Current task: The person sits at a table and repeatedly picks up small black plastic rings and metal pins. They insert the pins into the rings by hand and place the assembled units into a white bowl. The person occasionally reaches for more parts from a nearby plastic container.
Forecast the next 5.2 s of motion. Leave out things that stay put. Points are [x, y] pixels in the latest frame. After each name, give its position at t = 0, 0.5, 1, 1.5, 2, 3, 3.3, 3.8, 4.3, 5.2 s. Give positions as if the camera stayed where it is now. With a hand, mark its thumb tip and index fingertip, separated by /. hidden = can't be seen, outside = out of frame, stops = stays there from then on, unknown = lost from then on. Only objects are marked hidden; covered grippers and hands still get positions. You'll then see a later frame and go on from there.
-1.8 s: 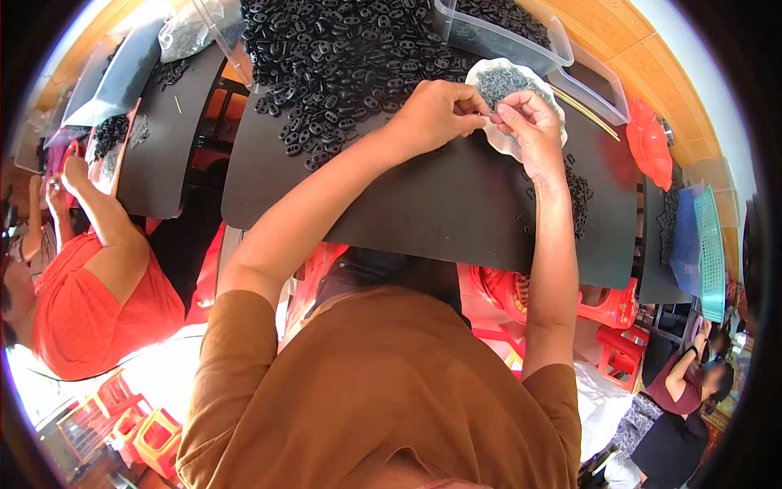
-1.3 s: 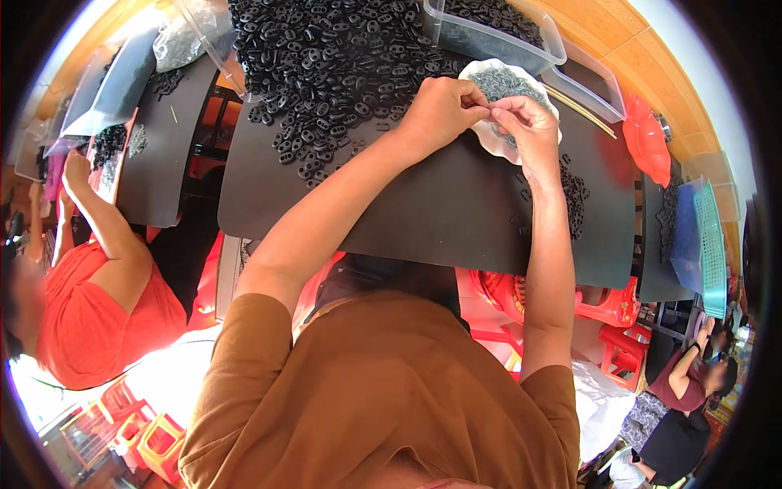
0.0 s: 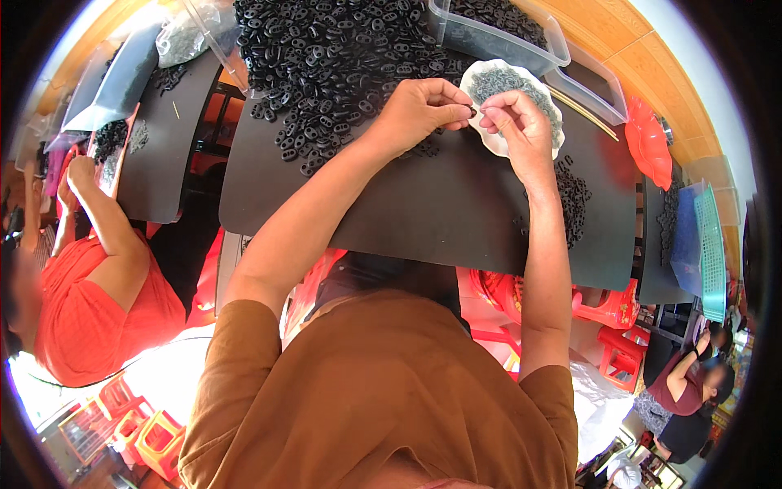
small black plastic ring: [473, 112] [470, 117] [470, 117] [471, 121] [473, 121] [474, 111] [464, 132] [434, 164] [429, 165] [425, 160]
black oval plastic shell: hidden hidden hidden hidden hidden hidden hidden hidden [375, 144] [401, 159]
left hand: [466, 112]/[469, 104] [463, 117]/[464, 106] [463, 117]/[465, 107] [464, 119]/[465, 110] [466, 120]/[460, 105] [472, 115]/[466, 102] [453, 136]/[456, 127] [379, 133]/[381, 123] [362, 144]/[361, 132] [399, 163]/[403, 157]
right hand: [490, 108]/[487, 108] [477, 117]/[480, 113] [477, 117]/[480, 113] [477, 116]/[474, 115] [481, 111]/[477, 110] [478, 112]/[482, 111] [462, 139]/[467, 138] [437, 169]/[444, 165] [432, 171]/[438, 168] [430, 166]/[434, 160]

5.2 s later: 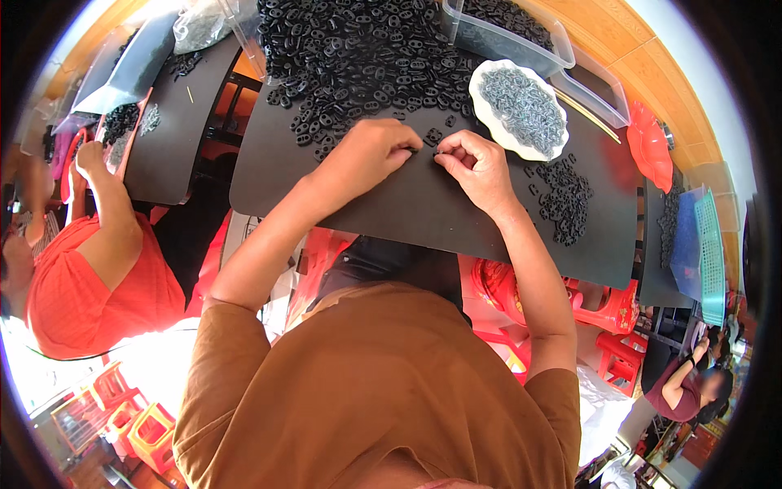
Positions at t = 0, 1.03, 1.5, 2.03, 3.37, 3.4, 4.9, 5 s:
black oval plastic shell: [412, 149] [436, 138] [435, 139] [435, 148] [439, 152] [439, 152] [436, 160] [437, 159]
left hand: [410, 153]/[414, 148] [428, 144]/[429, 135] [426, 142]/[431, 134] [427, 151]/[429, 143] [430, 154]/[431, 148] [430, 153]/[431, 147] [430, 160]/[432, 156] [430, 159]/[432, 154]

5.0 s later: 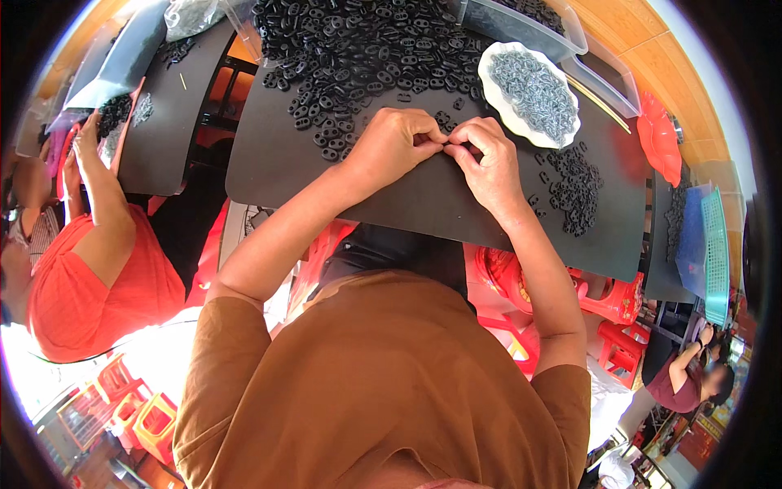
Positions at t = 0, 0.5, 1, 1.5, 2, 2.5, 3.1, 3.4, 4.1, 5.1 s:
left hand: [438, 143]/[440, 138] [436, 143]/[435, 141] [439, 80]/[443, 74] outside [491, 53]/[497, 49] [437, 133]/[448, 121] [428, 118]/[443, 115] [424, 114]/[439, 113] [411, 104]/[428, 102] [424, 137]/[443, 132]
right hand: [450, 149]/[456, 142] [451, 148]/[458, 144] [458, 132]/[459, 126] [475, 123]/[475, 119] [511, 107]/[520, 101] [501, 105]/[502, 104] [507, 87]/[512, 88] [569, 155]/[578, 149] [588, 204]/[598, 202] [549, 43]/[557, 42]

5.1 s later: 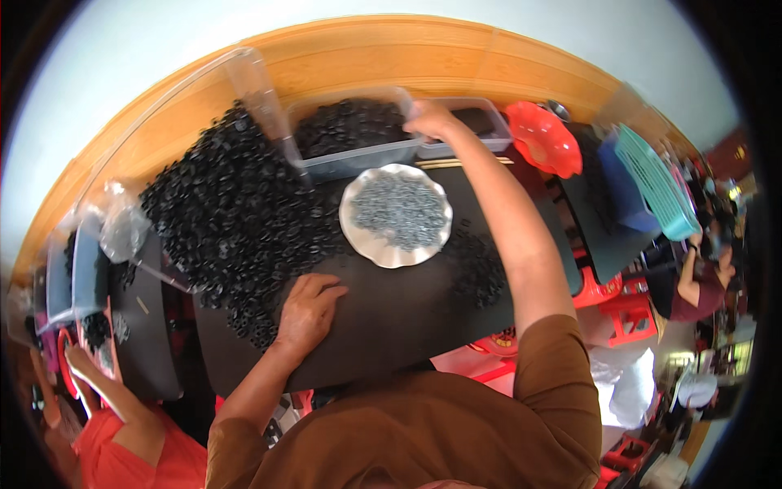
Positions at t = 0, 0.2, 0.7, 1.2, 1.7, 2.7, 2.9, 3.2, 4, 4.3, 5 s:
clear rectangular plastic tub: [354, 132] [357, 130] [357, 123] [396, 89] [627, 214] [646, 402] [639, 403] [628, 408] [628, 410] [633, 408] [654, 405]
left hand: [330, 300]/[341, 291] [332, 303]/[343, 291] [339, 283]/[345, 272] [380, 190]/[365, 159] [462, 301]/[488, 278] [449, 334]/[470, 330] [450, 334]/[469, 331] [449, 333]/[469, 330] [433, 341]/[465, 335] [435, 344]/[465, 336] [436, 347]/[465, 336]
right hand: [404, 129]/[411, 122] [411, 123]/[418, 117] [414, 101]/[418, 97] [463, 87]/[466, 83] [651, 231]/[654, 227] [654, 430]/[656, 429] [648, 432]/[649, 432] [640, 434]/[639, 435] [651, 401]/[653, 401] [650, 388]/[652, 386] [657, 384]/[663, 379]

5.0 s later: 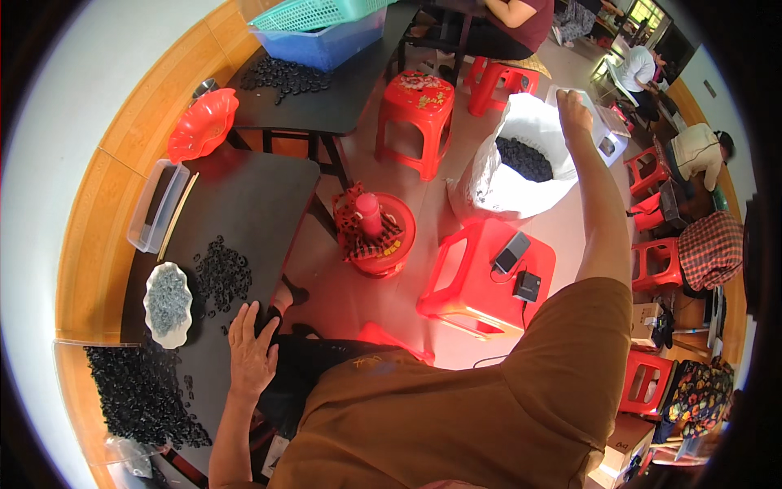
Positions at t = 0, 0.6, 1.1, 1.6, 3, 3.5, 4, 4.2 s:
clear rectangular plastic tub: [584, 122] [551, 87] [244, 41] [84, 238] [123, 279] [130, 281] [132, 286] [123, 302]
left hand: [272, 346]/[274, 320] [273, 345]/[271, 322] [260, 375]/[251, 358] [255, 376]/[245, 361] [160, 301]/[152, 292] [158, 304]/[154, 296] [152, 326]/[145, 315] [155, 370]/[150, 364]
right hand: [565, 103]/[564, 94] [594, 94]/[599, 85] [352, 14]/[353, 2] [103, 165]/[96, 152] [138, 234]/[134, 223] [142, 235]/[138, 224] [123, 239]/[123, 226] [121, 247]/[115, 236]

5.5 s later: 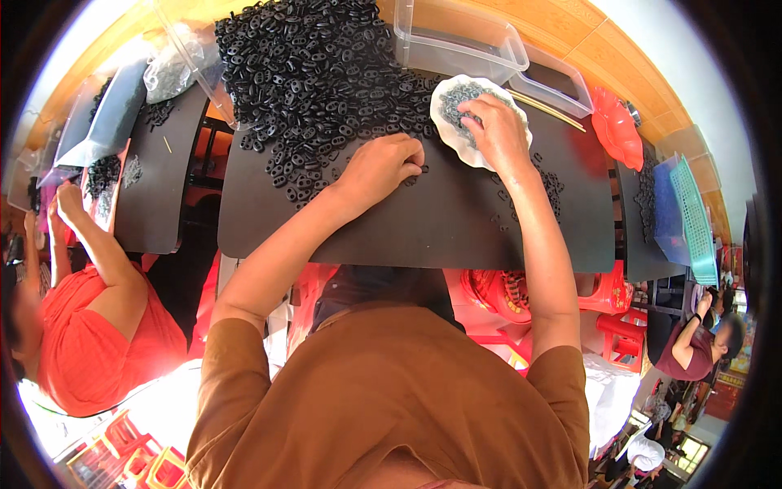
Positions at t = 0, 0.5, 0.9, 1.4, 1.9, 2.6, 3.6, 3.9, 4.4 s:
small black plastic ring: [423, 169] [438, 131] [465, 116] [484, 110] [477, 111] [427, 128] [441, 124] stops
small metal spring pin: hidden [442, 131] [466, 115] [480, 112] hidden hidden hidden hidden hidden
small metal spring pin: hidden hidden hidden hidden [456, 102] [424, 127] [433, 130] stops
left hand: [415, 169]/[412, 162] [435, 125]/[433, 125] [463, 107]/[466, 102] [438, 111]/[439, 104] [452, 103]/[452, 97] [420, 132]/[422, 125] [427, 131]/[426, 133] stops
right hand: [468, 119]/[465, 110] [438, 137]/[437, 123] [467, 118]/[469, 115] [486, 113]/[487, 108] [477, 112]/[479, 108] [430, 130]/[428, 126] [445, 132]/[446, 127] stops

